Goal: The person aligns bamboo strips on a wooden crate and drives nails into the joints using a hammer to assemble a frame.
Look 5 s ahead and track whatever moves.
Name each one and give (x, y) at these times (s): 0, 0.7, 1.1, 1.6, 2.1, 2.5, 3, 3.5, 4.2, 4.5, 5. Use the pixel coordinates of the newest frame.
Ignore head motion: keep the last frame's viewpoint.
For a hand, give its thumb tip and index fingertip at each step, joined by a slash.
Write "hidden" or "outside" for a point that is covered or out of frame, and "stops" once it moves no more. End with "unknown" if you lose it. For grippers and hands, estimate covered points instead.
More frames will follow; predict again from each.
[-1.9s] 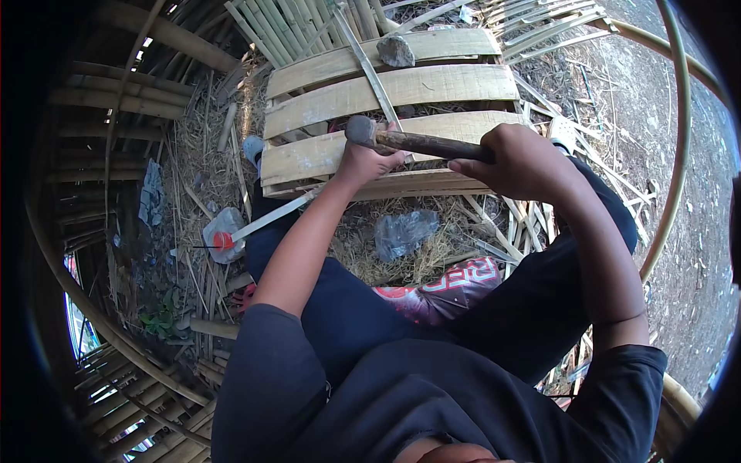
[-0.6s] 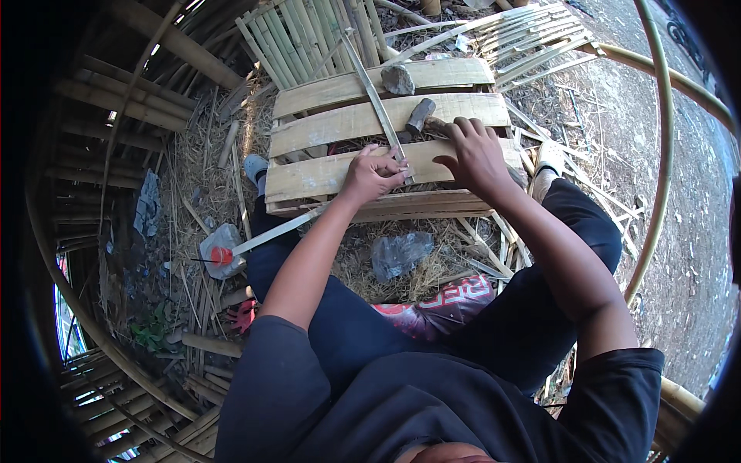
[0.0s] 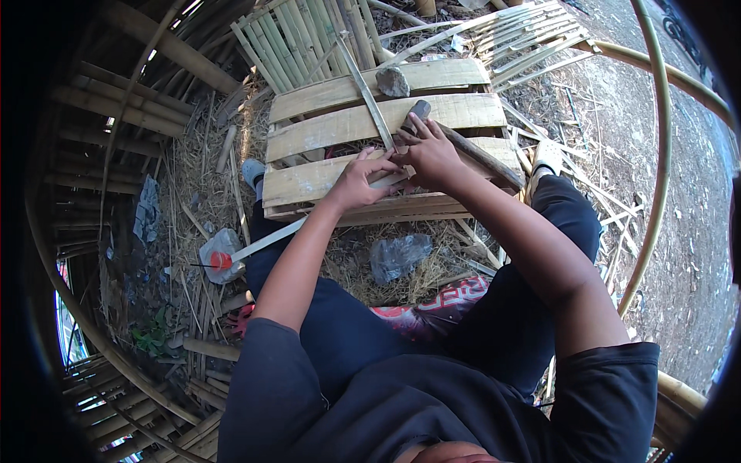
single flat bamboo strip: (315, 216) (316, 214) (313, 213) (315, 214) (304, 202) (307, 200) (309, 203) (300, 200) (310, 202) (309, 206) (311, 208)
left hand: (396, 189)/(396, 171) (387, 192)/(388, 180) (381, 184)/(386, 177) (371, 192)/(381, 179) (370, 180)/(386, 160) (379, 182)/(392, 165) (383, 186)/(397, 171) (387, 181)/(401, 169) (392, 187)/(402, 173) stops

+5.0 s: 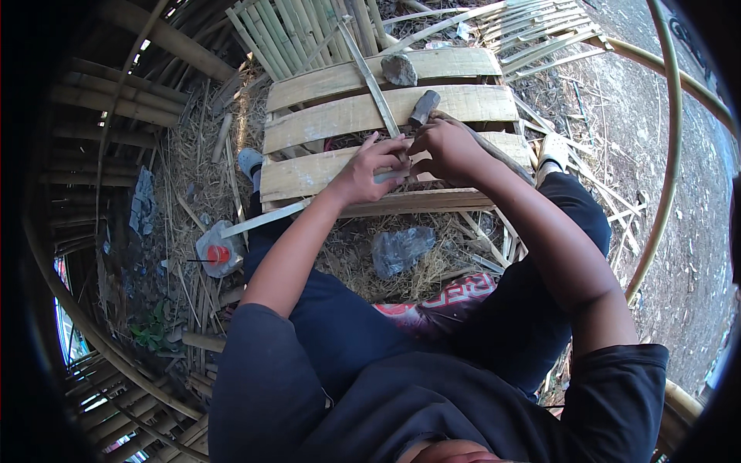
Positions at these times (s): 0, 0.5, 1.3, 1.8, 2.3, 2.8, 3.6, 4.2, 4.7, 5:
hammer with wooden handle: (472, 133) (472, 133) (472, 133) (472, 133) (472, 133) (466, 128) (441, 171) stops
left hand: (399, 182)/(402, 170) (399, 180)/(401, 168) (407, 174)/(406, 162) (410, 171)/(406, 160) (407, 175)/(407, 162) (407, 172)/(405, 167) (404, 176)/(406, 154) stops
right hand: (418, 176)/(411, 157) (406, 166)/(404, 164) (400, 172)/(407, 166) (402, 169)/(406, 161) (393, 167)/(409, 163) (462, 140)/(482, 142) (441, 184)/(481, 203) stops

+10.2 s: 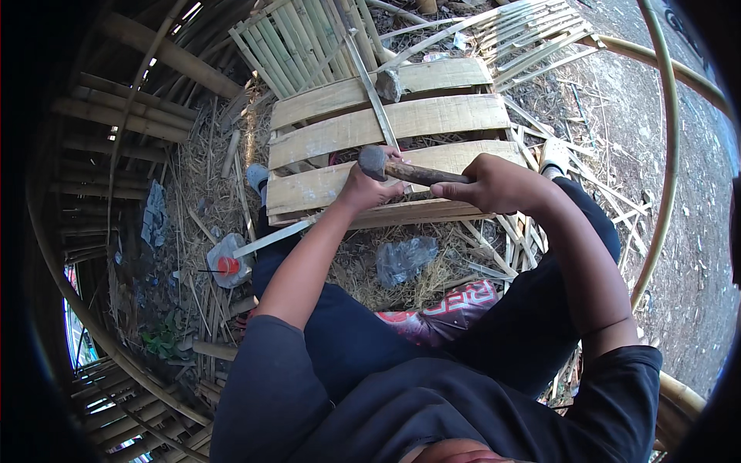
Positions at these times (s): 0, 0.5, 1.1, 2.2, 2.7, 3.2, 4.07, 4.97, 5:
hammer with wooden handle: (428, 177) (442, 178) (436, 179) (444, 175) (432, 182) (431, 183) (430, 184) (425, 173) (430, 174)
left hand: (408, 187)/(399, 157) (410, 184)/(401, 159) (407, 185)/(401, 160) (389, 170)/(402, 157) (392, 168)/(401, 135) stops
right hand: (436, 197)/(478, 203) (446, 194)/(487, 197) (440, 199)/(480, 201) (448, 192)/(488, 206) (438, 198)/(481, 213) (435, 198)/(480, 215) stops

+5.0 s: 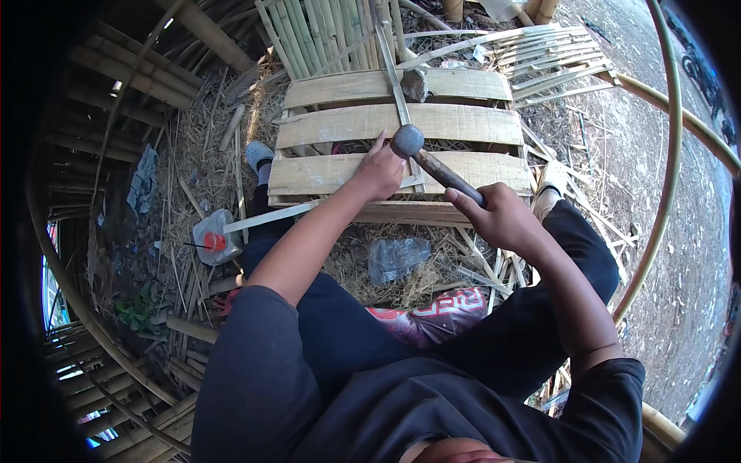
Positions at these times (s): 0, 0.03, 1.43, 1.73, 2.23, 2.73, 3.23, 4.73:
hammer with wooden handle: (445, 176) (449, 178) (447, 186) (449, 179) (448, 186) (442, 176) (452, 189) (461, 165)
L-shaped joined bamboo strips: (397, 90) (403, 89) hidden (404, 95) (405, 99) (402, 94) (412, 95) (403, 93)
right hand: (453, 201)/(484, 226) (454, 200)/(483, 225) (449, 204)/(485, 225) (455, 202)/(489, 223) (456, 205)/(489, 225) (448, 202)/(486, 225) (458, 207)/(490, 226) (464, 186)/(492, 207)

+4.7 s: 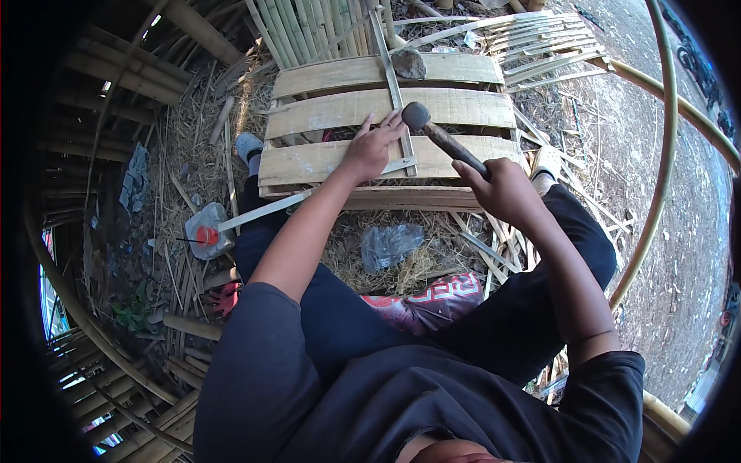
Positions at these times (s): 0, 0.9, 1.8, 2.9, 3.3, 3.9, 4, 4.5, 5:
hammer with wooden handle: (452, 148) (483, 142) stops
single flat bamboo strip: (310, 192) (301, 201) (313, 195) (301, 202) (325, 203) (332, 216) (332, 218) (410, 195) (409, 198)
L-shaped joined bamboo strips: (391, 79) (398, 85) (393, 77) (366, 99) (379, 103) (377, 108) (378, 106) (375, 104) (368, 99)
left hand: (386, 142)/(405, 125) (395, 168)/(395, 135) (379, 174)/(380, 156) (366, 174)/(369, 151) (397, 189)/(405, 167) (417, 196)/(422, 187) (421, 197)/(425, 185) (423, 201)/(428, 185) (418, 202)/(426, 186)
right hand: (456, 170)/(484, 191) (421, 168)/(441, 166) (403, 162)/(404, 171) (429, 182)/(431, 193) (435, 187)/(438, 200) (436, 192)/(439, 188) (437, 192)/(438, 182) (439, 188)/(438, 184) (438, 190)/(441, 188)

